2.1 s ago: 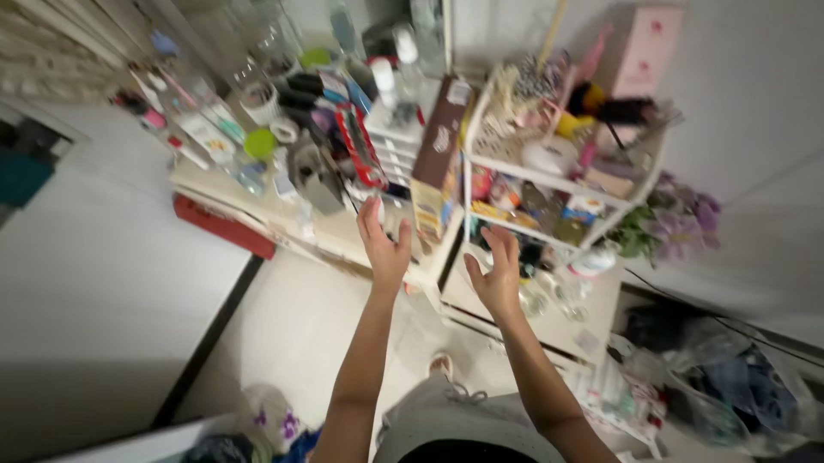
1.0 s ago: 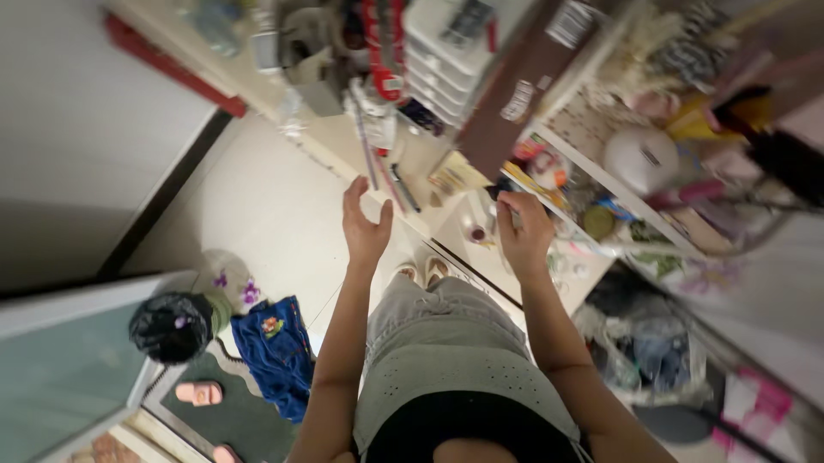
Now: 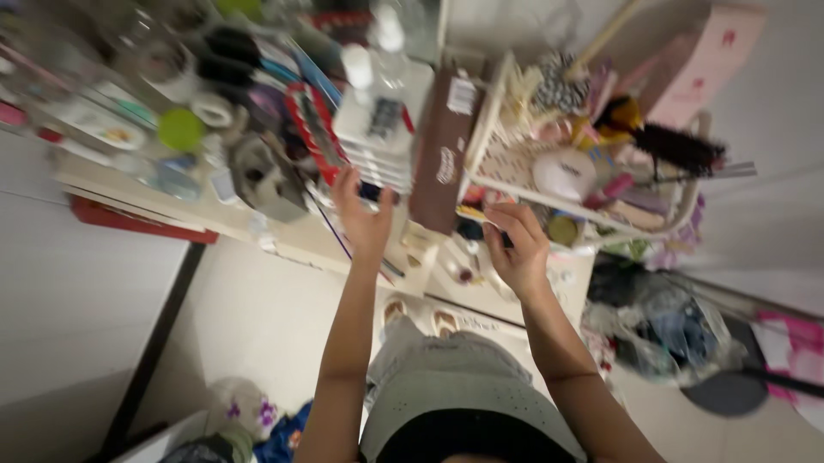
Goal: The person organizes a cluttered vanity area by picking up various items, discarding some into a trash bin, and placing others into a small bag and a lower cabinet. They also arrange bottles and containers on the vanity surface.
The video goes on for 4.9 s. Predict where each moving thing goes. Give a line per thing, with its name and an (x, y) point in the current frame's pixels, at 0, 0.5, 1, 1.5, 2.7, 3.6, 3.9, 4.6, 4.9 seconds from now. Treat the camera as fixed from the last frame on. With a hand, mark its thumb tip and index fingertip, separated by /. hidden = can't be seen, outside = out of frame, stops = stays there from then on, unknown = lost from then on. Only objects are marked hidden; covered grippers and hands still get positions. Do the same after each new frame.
small clear plastic bag with white label: (264, 237) (264, 237) (264, 237) (264, 237) (268, 228) (283, 241) (316, 268) (361, 271) (375, 264)
left hand: (389, 188)/(355, 169) (379, 142)/(366, 125) (396, 141)/(381, 126) (385, 187)/(360, 168) (271, 240)/(254, 244) (267, 256)/(272, 251) (296, 263)/(307, 265) (351, 259)/(352, 252) (367, 262)/(361, 260)
right hand: (486, 222)/(490, 213) (439, 149)/(439, 136) (428, 176)/(431, 164) (466, 225)/(469, 215) (338, 258)/(337, 249) (318, 275)/(311, 254) (329, 268)/(329, 260) (372, 243)/(365, 235) (379, 257)/(377, 237)

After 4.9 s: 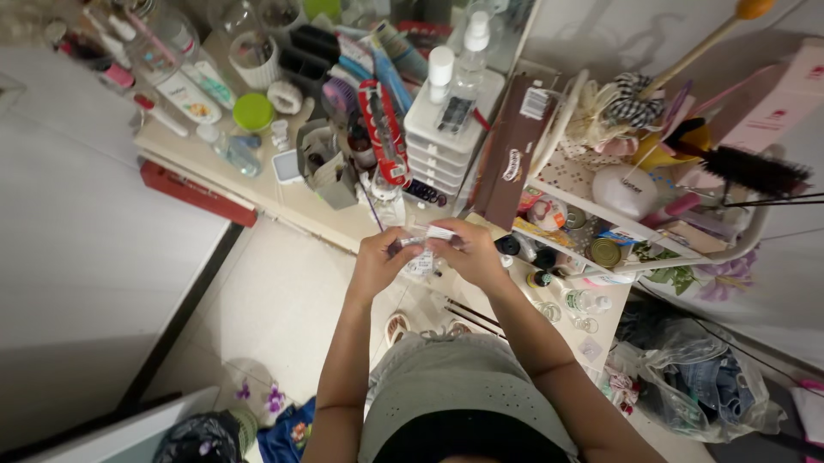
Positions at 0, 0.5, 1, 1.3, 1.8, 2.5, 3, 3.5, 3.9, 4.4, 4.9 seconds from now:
small clear plastic bag with white label: (424, 252) (508, 209) (523, 210) (517, 218) (544, 221) (570, 164) (569, 163) (581, 165) (569, 163) stops
brown cardboard snack box: (512, 159) (512, 159) (512, 159) (512, 159) (512, 159) (512, 159) (512, 159) (512, 159) (512, 159) (495, 150) (517, 138)
round white Luster case: (624, 192) (624, 192) (624, 192) (624, 192) (624, 192) (624, 192) (621, 182) (617, 173) (621, 173) (620, 186) (620, 186)
left hand: (417, 249)/(410, 247) (491, 228)/(487, 231) (508, 232)/(508, 233) (508, 244)/(507, 236) (534, 241)/(535, 238) (581, 198)/(588, 170) (577, 194)/(576, 181) (583, 195)/(576, 193) (559, 221)/(567, 200) (484, 214)/(445, 189) (510, 208)/(474, 178)
right hand: (429, 245)/(429, 226) (524, 225)/(516, 225) (542, 255)/(544, 249) (541, 260)/(532, 263) (558, 243)/(559, 227) (591, 198)/(590, 181) (581, 199)/(605, 166) (602, 188)/(617, 174) (587, 192)/(601, 179) (491, 246)/(494, 211) (471, 235)/(488, 212)

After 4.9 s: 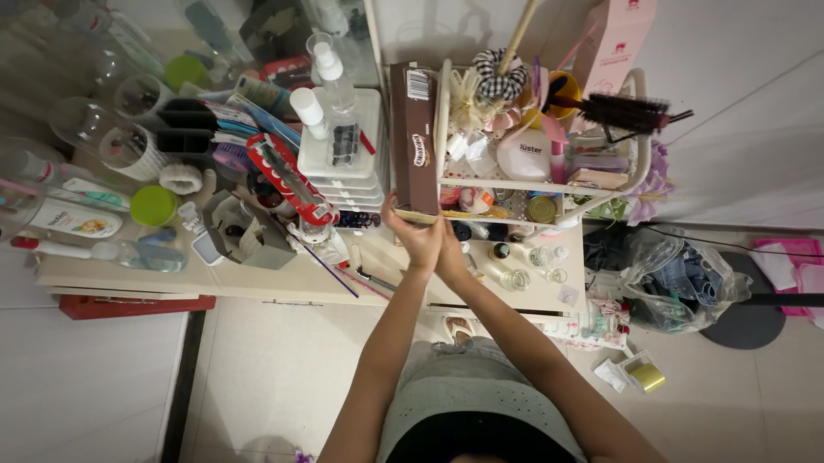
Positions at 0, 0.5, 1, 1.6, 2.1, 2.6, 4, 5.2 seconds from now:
brown cardboard snack box: (416, 144) (413, 127) (403, 150) stops
red toothbrush package: (291, 179) (291, 179) (291, 179) (287, 168) (237, 219) (230, 268) (203, 16) outside
white and pink oval device: hidden hidden hidden hidden (306, 209) (306, 211) (349, 96) (365, 59)
left hand: (439, 208)/(393, 194) (439, 194)/(386, 178) (389, 227)/(357, 213) (321, 208)/(317, 199) (285, 266)/(279, 258) (283, 305)/(278, 301) (307, 104)/(230, 87) (336, 64)/(303, 53)
right hand: (417, 243)/(424, 216) (416, 225)/(427, 200) (417, 246)/(429, 243) (373, 255)/(372, 243) (366, 254)/(365, 238) (340, 246)/(329, 226) (377, 102)/(386, 70) (383, 64)/(382, 30)

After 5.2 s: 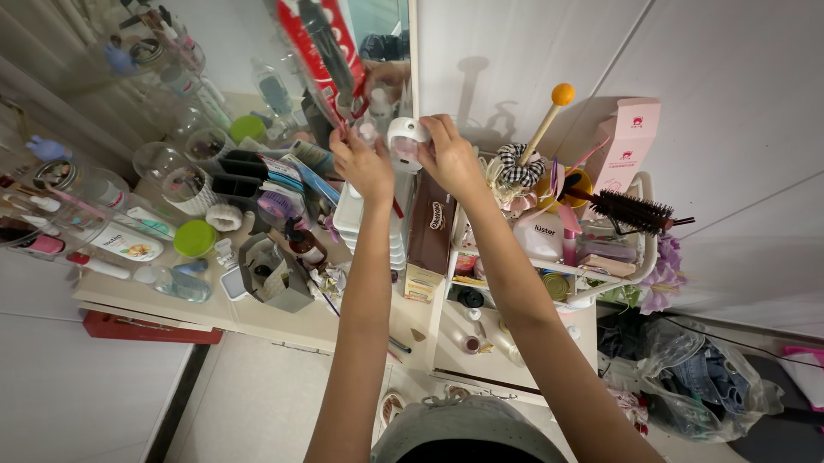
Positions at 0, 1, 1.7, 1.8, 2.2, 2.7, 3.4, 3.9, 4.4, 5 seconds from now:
red toothbrush package: (328, 54) (309, 73) (275, 110) (258, 143) (270, 212) (349, 273) (397, 294) (408, 291) (407, 297) (342, 336)
white and pink oval device: (407, 141) (386, 145) stops
small clear case of black hairpins: (378, 205) (378, 205) (378, 205) (380, 204) (387, 201) (410, 202) (410, 193) (389, 199) (387, 202) (385, 206)
small red tube: (397, 208) (397, 208) (397, 208) (397, 208) (397, 208) (397, 208) (395, 202) (380, 212) (318, 259) (248, 312)
left hand: (380, 139)/(354, 129) (364, 144)/(341, 133) (307, 177)/(288, 170) (291, 205)/(279, 196) (297, 264)/(291, 262) (278, 278)/(284, 268) (393, 225)/(404, 209) (390, 219)/(378, 215) (385, 218)/(378, 219) (259, 307)/(265, 311)
right hand: (421, 146)/(424, 121) (400, 137)/(397, 112) (382, 179)/(383, 156) (377, 219)/(367, 194) (374, 230)/(367, 217) (409, 214)/(399, 194) (406, 206)/(400, 183) (393, 205)/(382, 185) (391, 212)/(380, 191) (378, 266)/(355, 241)

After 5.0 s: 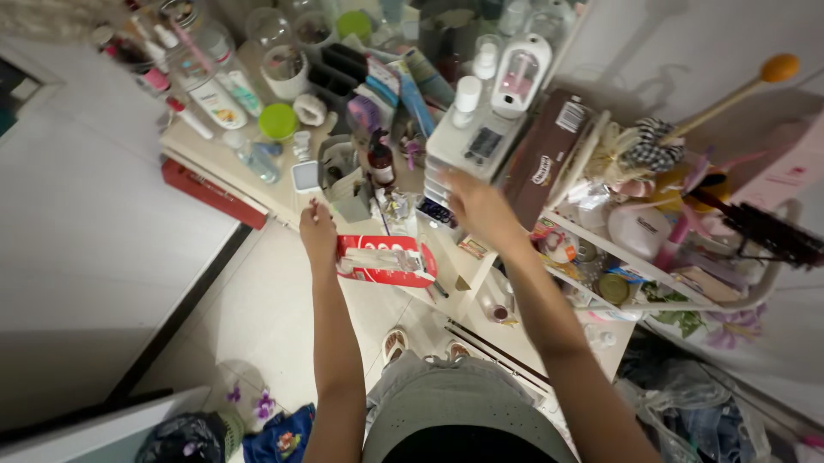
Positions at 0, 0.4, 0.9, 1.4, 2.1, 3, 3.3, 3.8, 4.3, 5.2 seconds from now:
red toothbrush package: (386, 260) (390, 248) (396, 233) (363, 193) (349, 126) (337, 241) (336, 255) (291, 262) (297, 250) (493, 124)
blue Biore sunscreen package: (415, 100) (415, 100) (415, 100) (415, 100) (409, 99) (372, 259) (372, 280) (330, 283) (335, 274) (522, 198)
long thin purple stick: (384, 219) (384, 219) (384, 219) (384, 219) (384, 219) (384, 219) (384, 219) (384, 219) (384, 225) outside
small red tube: (313, 206) (306, 239) hidden hidden hidden hidden hidden hidden hidden hidden
left hand: (321, 205)/(324, 211) (318, 235)/(317, 239) (387, 263)/(365, 254) (369, 213)/(365, 206) (349, 138)/(347, 135) (350, 279)/(366, 263) (380, 295)/(375, 285) (342, 293)/(335, 284) (345, 287)/(339, 278) (510, 231)/(505, 204)
right hand: (454, 204)/(442, 171) (370, 263)/(365, 254) (392, 245)/(389, 251) (392, 193)/(398, 176) (407, 109)/(414, 104) (402, 270)/(390, 255) (396, 293)/(391, 273) (396, 233)/(398, 222) (394, 246)/(400, 245) (747, 232)/(763, 225)

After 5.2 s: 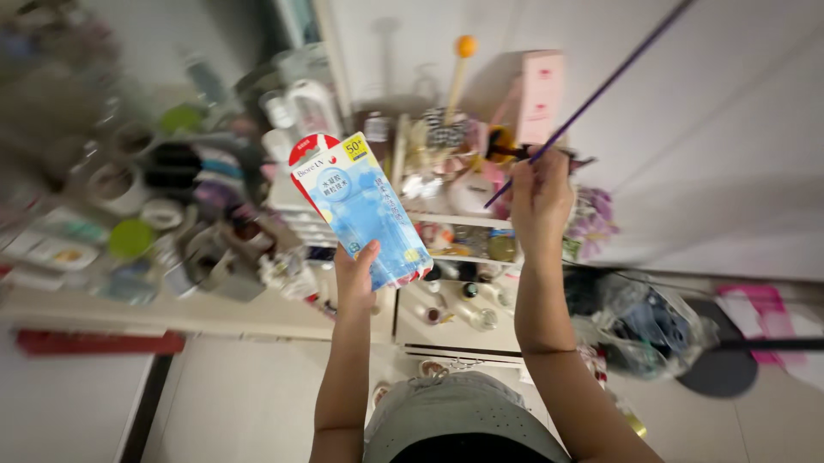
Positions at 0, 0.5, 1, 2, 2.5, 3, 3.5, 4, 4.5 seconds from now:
red toothbrush package: (315, 161) (367, 134) (370, 120) (401, 79) (369, 92) (347, 101) (358, 102) (371, 102) (380, 100)
blue Biore sunscreen package: (364, 212) (417, 183) (419, 168) (437, 143) (418, 146) (401, 152) (411, 154) (420, 155) (427, 153)
long thin purple stick: (586, 105) (539, 134) (486, 70) (482, 134) (478, 176) (468, 145) (502, 97) (517, 68) (506, 56)
round black hairbrush: (563, 158) (563, 158) (546, 124) (541, 162) (548, 111) (493, 84) (482, 69) stops
left hand: (374, 243)/(365, 221) (426, 213)/(410, 190) (429, 195)/(411, 175) (446, 175)/(430, 156) (430, 181)/(406, 159) (414, 186)/(394, 165) (422, 187)/(400, 166) (431, 186)/(411, 167) (437, 184)/(420, 165)
right hand: (523, 165)/(530, 155) (505, 149)/(506, 144) (476, 146)/(492, 139) (473, 157)/(491, 148) (475, 162)/(484, 135) (453, 152)/(478, 120) (479, 112)/(486, 116) (495, 104)/(501, 101) (491, 114)/(501, 98)

